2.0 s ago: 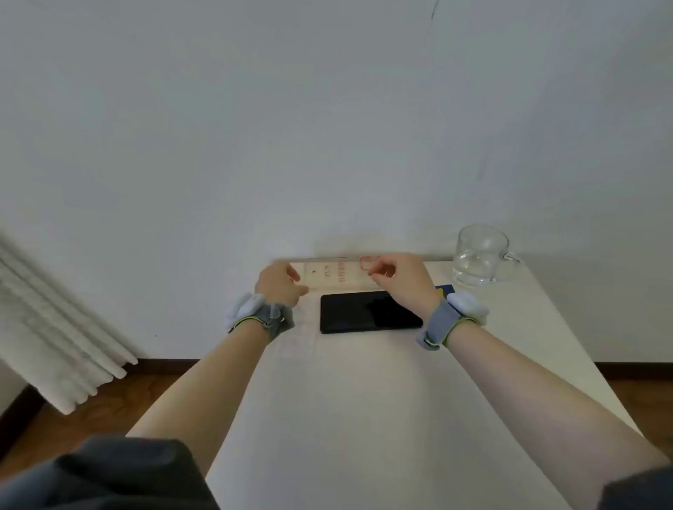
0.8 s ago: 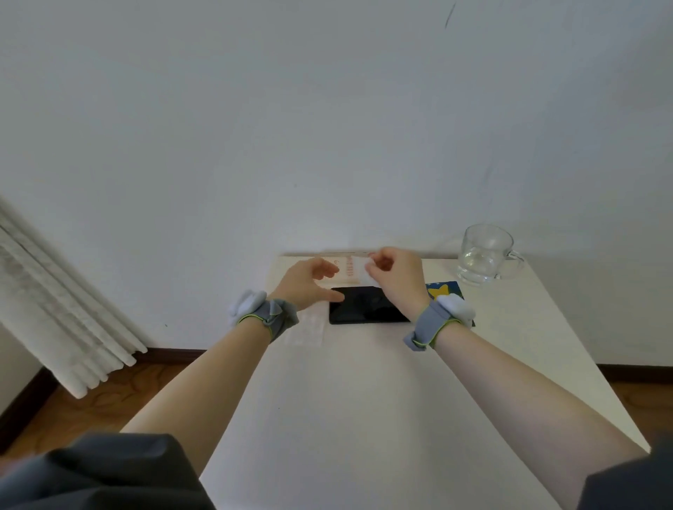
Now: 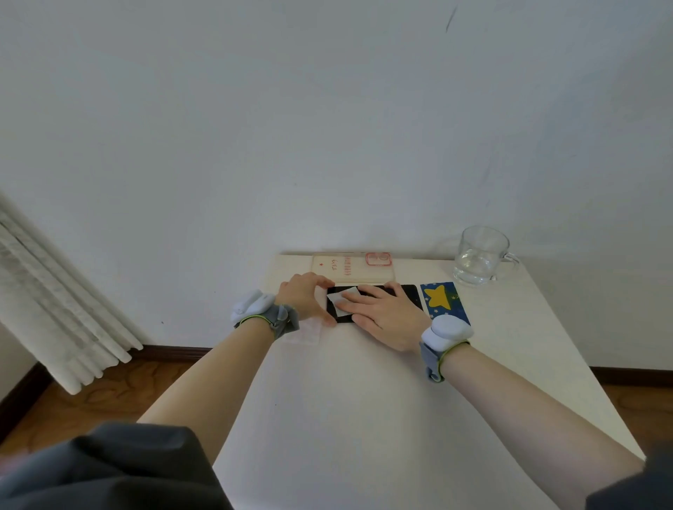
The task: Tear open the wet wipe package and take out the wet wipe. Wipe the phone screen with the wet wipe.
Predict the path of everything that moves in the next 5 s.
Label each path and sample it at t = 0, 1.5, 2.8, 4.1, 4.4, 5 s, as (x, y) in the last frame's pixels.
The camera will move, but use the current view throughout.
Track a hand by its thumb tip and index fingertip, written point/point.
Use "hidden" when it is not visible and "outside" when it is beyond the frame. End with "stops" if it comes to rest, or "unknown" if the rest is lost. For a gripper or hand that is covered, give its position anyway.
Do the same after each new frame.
white wet wipe: (343, 301) (337, 296) (342, 301) (354, 308) (368, 301) (378, 290)
right hand: (355, 311)/(338, 298) (344, 290)/(338, 289) (348, 296)/(342, 299) (368, 325)/(360, 321) (380, 325)/(364, 310) (387, 303)/(375, 286)

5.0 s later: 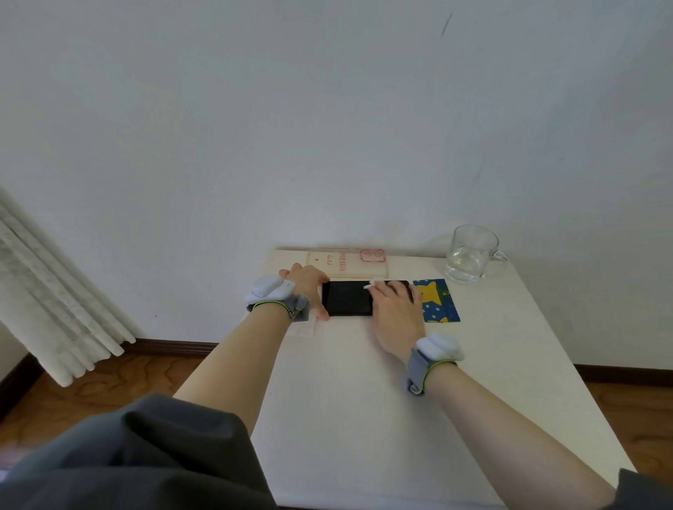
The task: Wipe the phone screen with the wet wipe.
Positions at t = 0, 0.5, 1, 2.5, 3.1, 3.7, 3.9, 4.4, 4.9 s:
white wet wipe: (372, 285) (354, 284) (325, 285) (354, 299) (384, 297) (370, 301) (396, 287) (391, 282) (371, 284)
left hand: (327, 316)/(326, 276) (330, 318)/(328, 279) (326, 315)/(326, 286) (328, 318)/(325, 276) (319, 313)/(323, 290) (366, 316)/(355, 279) stops
right hand: (381, 298)/(369, 281) (362, 295)/(351, 279) (328, 294)/(321, 281) (366, 312)/(351, 300) (395, 314)/(380, 297) (380, 316)/(364, 301) (407, 299)/(391, 284) (396, 292)/(387, 280) (378, 293)/(369, 281)

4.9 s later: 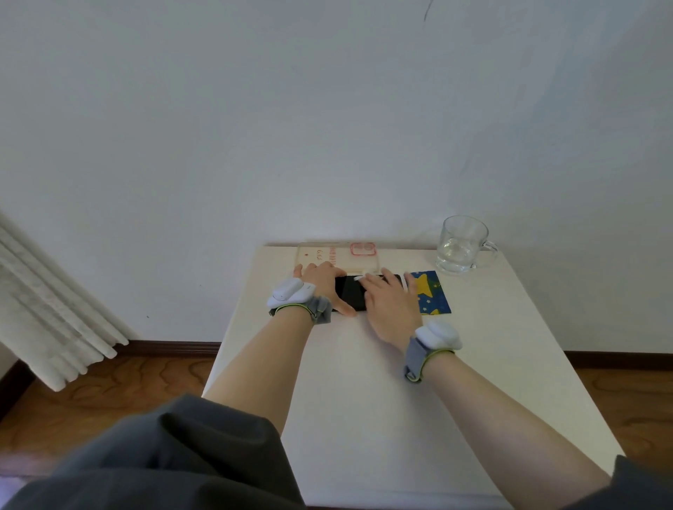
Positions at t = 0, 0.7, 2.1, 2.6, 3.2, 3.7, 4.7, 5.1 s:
white wet wipe: (362, 278) (385, 281) (382, 271) (363, 274) (356, 280) (356, 280) (383, 286) (387, 292)
right hand: (369, 287)/(360, 275) (397, 295)/(381, 280) (402, 280)/(389, 264) (378, 283)/(362, 276) (367, 289)/(352, 280) (367, 279)/(352, 274) (393, 299)/(377, 282) (400, 307)/(384, 286)

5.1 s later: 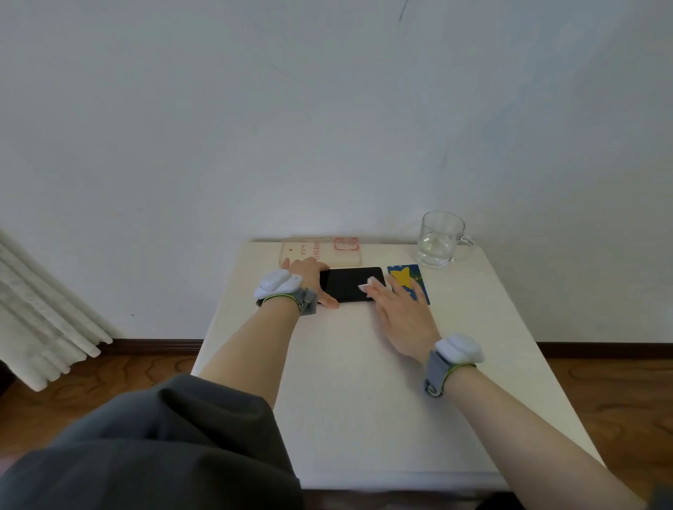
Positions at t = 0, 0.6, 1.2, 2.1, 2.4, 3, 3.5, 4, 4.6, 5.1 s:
white wet wipe: (368, 285) (374, 275) (375, 280) (373, 271) (350, 276) (354, 273) (347, 271) (318, 270) (343, 273) (309, 288)
left hand: (338, 304)/(328, 266) (340, 303)/(330, 266) (340, 304)/(330, 267) (340, 303)/(330, 267) (339, 304)/(330, 268) (336, 302)/(325, 259) (308, 299)/(301, 260) (307, 300)/(301, 265) stops
right hand: (380, 299)/(365, 279) (386, 284)/(374, 269) (386, 292)/(375, 273) (381, 276)/(372, 262) (363, 287)/(346, 270) (368, 281)/(356, 266) (357, 278)/(347, 265) (327, 277)/(317, 262) (353, 282)/(342, 266) (310, 301)/(301, 289)

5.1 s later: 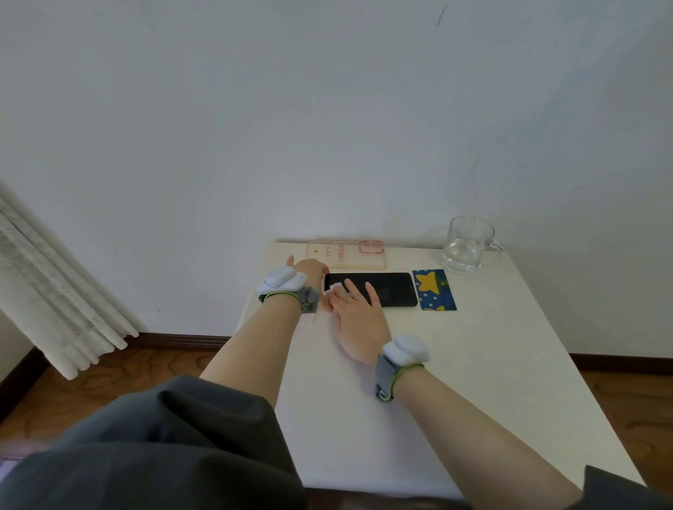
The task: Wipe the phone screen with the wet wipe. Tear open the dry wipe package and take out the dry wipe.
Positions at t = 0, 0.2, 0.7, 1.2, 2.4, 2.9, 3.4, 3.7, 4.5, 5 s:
white wet wipe: (335, 289) (360, 287) (338, 292) (410, 290) (337, 271) (318, 266) (311, 271) (307, 276) stops
left hand: (328, 301)/(326, 269) (333, 303)/(326, 270) (325, 298)/(326, 272) (333, 302)/(327, 270) (335, 259)/(331, 257) (320, 253)/(315, 248) (299, 257)/(293, 258) (291, 269)/(293, 263) (296, 265)/(294, 267) (293, 292)/(303, 285)
right hand: (337, 302)/(326, 290) (371, 300)/(355, 282) (342, 306)/(330, 292) (422, 310)/(412, 284) (347, 270)/(340, 273) (317, 254)/(321, 259) (323, 266)/(324, 268) (323, 268)/(319, 271) (320, 274)/(316, 276) (316, 291)/(315, 292)

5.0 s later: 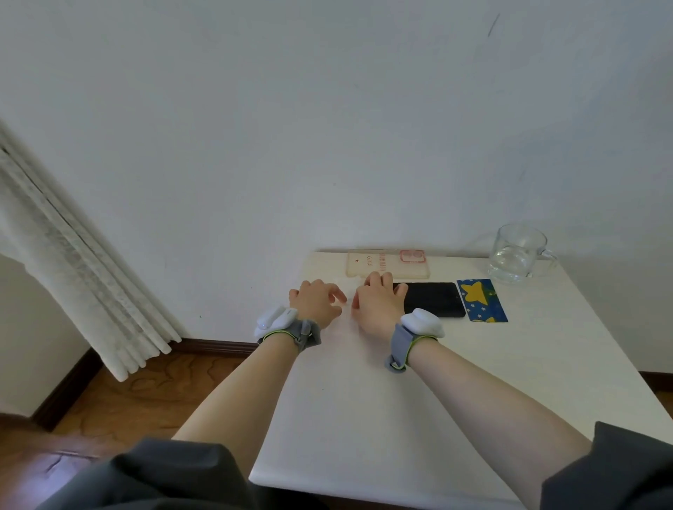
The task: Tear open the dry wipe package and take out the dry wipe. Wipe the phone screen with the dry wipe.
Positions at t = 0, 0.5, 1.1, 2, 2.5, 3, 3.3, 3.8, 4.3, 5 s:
thin white square dry wipe: (346, 317) (369, 293) (399, 302) (391, 297) (381, 293) (377, 298) (377, 291) (377, 299) (412, 291) (383, 289)
left hand: (338, 302)/(347, 295) (356, 280)/(358, 282) (374, 281)/(371, 278) (388, 317)/(375, 275) (386, 314)/(371, 269) (384, 312)/(372, 266) (384, 315)/(373, 263) (381, 312)/(372, 261) (383, 317)/(377, 266) (383, 315)/(376, 271)
right hand: (360, 300)/(358, 301) (378, 276)/(381, 278) (412, 284)/(408, 278) (397, 309)/(383, 293) (385, 302)/(373, 287) (385, 305)/(369, 293) (383, 299)/(370, 288) (384, 307)/(365, 298) (415, 298)/(406, 282) (392, 293)/(380, 282)

